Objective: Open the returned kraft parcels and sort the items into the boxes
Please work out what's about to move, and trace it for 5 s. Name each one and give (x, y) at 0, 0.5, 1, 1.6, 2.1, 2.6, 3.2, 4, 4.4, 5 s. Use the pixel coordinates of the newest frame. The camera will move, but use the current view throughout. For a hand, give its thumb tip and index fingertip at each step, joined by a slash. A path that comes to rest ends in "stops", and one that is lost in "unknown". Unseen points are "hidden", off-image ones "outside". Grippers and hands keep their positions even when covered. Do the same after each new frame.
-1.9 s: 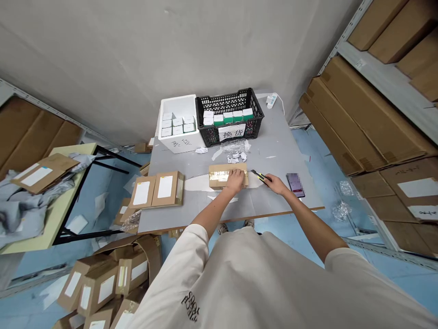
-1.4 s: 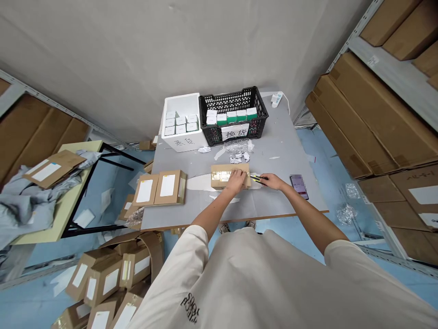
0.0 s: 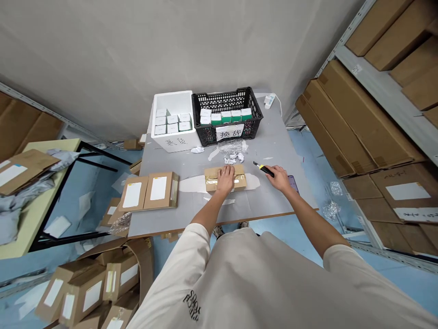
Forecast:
kraft cardboard parcel: (225, 178) (225, 179) (222, 183) (226, 179) (221, 179) (210, 182) stops
black and yellow utility knife: (265, 170) (235, 169) (233, 174) (241, 184) (245, 174) (236, 187) (243, 178) (246, 189) stops
left hand: (234, 176)/(235, 167) (226, 191)/(224, 179) (213, 188)/(211, 181) (226, 181)/(223, 171) (231, 190)/(229, 175) (220, 192)/(223, 178) stops
right hand: (266, 174)/(265, 167) (237, 174)/(235, 169) (234, 178)/(234, 175) (236, 184)/(238, 182) (241, 173)/(243, 171) (231, 185)/(234, 183) (245, 181)/(243, 181) (243, 190)/(244, 191) (244, 192)/(246, 194) (238, 191)/(240, 192)

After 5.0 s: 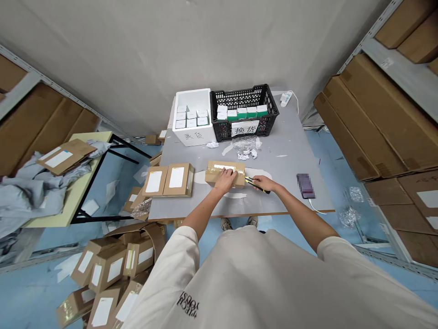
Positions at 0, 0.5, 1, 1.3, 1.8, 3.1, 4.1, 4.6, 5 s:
kraft cardboard parcel: (225, 174) (225, 174) (225, 176) (225, 176) (227, 177) (227, 176) (237, 174) (238, 174) (238, 178)
black and yellow utility knife: (257, 185) (258, 177) (254, 179) (256, 179) (255, 175) (274, 175) (273, 178) stops
left hand: (233, 186)/(237, 173) (234, 174)/(236, 165) (234, 173)/(234, 165) (234, 174)/(234, 166) (236, 175)/(236, 166) (219, 183)/(215, 176) (228, 184)/(222, 175) (226, 181)/(222, 176) (226, 192)/(229, 183)
right hand: (251, 184)/(253, 185) (259, 179)/(256, 177) (254, 182)/(251, 175) (256, 181)/(253, 174) (257, 179)/(253, 173) (273, 180)/(277, 176) (256, 166)/(256, 156) (248, 165)/(247, 164) (245, 173)/(249, 162)

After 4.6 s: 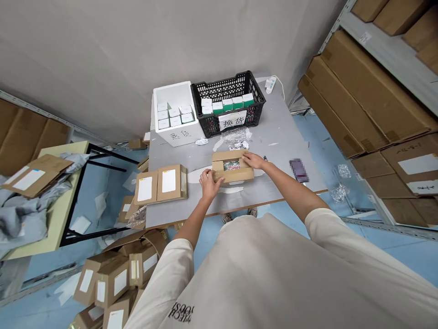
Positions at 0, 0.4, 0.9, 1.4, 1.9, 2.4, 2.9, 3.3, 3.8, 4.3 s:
kraft cardboard parcel: (232, 168) (233, 173) (230, 172) (232, 172) (229, 174) (222, 176) (221, 175) (220, 175) (222, 177) (224, 177)
clear plastic wrap: (231, 165) (231, 165) (231, 165) (231, 165) (231, 165) (231, 165) (218, 175) (217, 175) (207, 174) hidden
green and white product box: hidden (231, 169) (231, 169) (231, 169) (231, 169) (227, 170) (224, 171) (224, 172) (212, 172) hidden
left hand: (221, 178)/(216, 173) (222, 188)/(225, 179) (219, 187)/(213, 168) (218, 186)/(220, 158) (215, 189)/(214, 161) (211, 191)/(206, 164) (211, 191)/(205, 164) (211, 191)/(204, 165) (211, 191)/(204, 164) (211, 192)/(207, 165)
right hand: (241, 158)/(240, 156) (239, 167)/(242, 155) (239, 167)/(242, 154) unknown

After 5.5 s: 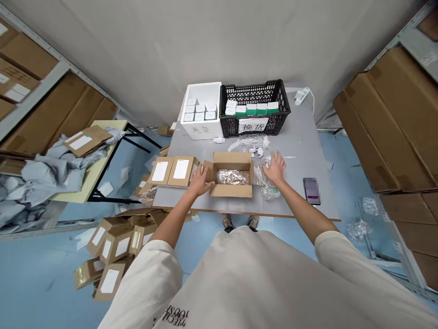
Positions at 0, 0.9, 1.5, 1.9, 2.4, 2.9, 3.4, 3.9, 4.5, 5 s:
kraft cardboard parcel: (231, 175) (229, 167) (214, 153) stops
clear plastic wrap: (268, 180) (228, 175) (228, 175) (228, 175) (264, 181) (270, 181) (256, 154) (210, 138) (209, 150) (211, 151)
green and white product box: (269, 183) (258, 173) (258, 173) (258, 173) (272, 178) stops
left hand: (214, 182)/(208, 166) (210, 174)/(212, 168) (199, 164)/(202, 159) (211, 164)/(214, 158) (254, 180)/(253, 171) unknown
right hand: (263, 165)/(269, 156) (243, 177)/(244, 169) (226, 164)/(226, 153) (237, 163)/(237, 156) (277, 173)/(275, 170) (267, 184)/(261, 177) (255, 158)/(252, 157) (218, 149)/(215, 149) (214, 154)/(214, 150) (214, 154)/(215, 150)

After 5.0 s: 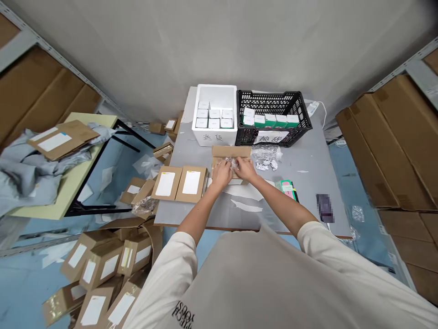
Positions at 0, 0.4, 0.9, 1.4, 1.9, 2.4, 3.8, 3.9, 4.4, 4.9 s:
left hand: (230, 170)/(233, 167) (237, 172)/(236, 170) (266, 177)/(269, 172) (288, 201)/(286, 196) (296, 197)/(289, 189) (287, 195)/(284, 181) (289, 196)/(290, 185) (290, 199)/(292, 186) (287, 200)/(294, 188) (289, 202)/(293, 191)
right hand: (234, 168)/(235, 164) (242, 168)/(238, 163) (280, 175)/(276, 169) (301, 197)/(297, 193) (306, 187)/(303, 187) (294, 193)/(292, 180) (297, 205)/(292, 190) (296, 204)/(291, 188) (298, 194)/(298, 189) (299, 193)/(293, 192)

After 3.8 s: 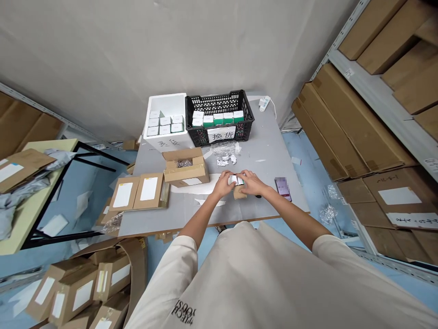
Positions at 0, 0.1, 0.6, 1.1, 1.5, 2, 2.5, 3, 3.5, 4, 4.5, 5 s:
pale blue bottle: hidden hidden hidden hidden (236, 180) (234, 180) (232, 179) (235, 168) (234, 167) (230, 157) stops
left hand: (235, 184)/(235, 174) (236, 187)/(236, 175) (235, 189)/(239, 176) (235, 190)/(237, 179) (234, 189)/(231, 181) (233, 191)/(231, 182) (232, 190)/(230, 181) (236, 183)/(230, 163) (235, 183)/(228, 161) (237, 171)/(226, 157) (235, 169)/(228, 156) (233, 167)/(226, 154)
right hand: (242, 191)/(237, 178) (242, 190)/(236, 177) (242, 181)/(242, 176) (244, 180)/(240, 180) (239, 181)/(239, 181) (235, 184)/(235, 177) (236, 180)/(237, 174) (242, 168)/(240, 163) (244, 161)/(244, 152) (239, 155)/(240, 148) (235, 163)/(236, 155) (237, 161)/(238, 157)

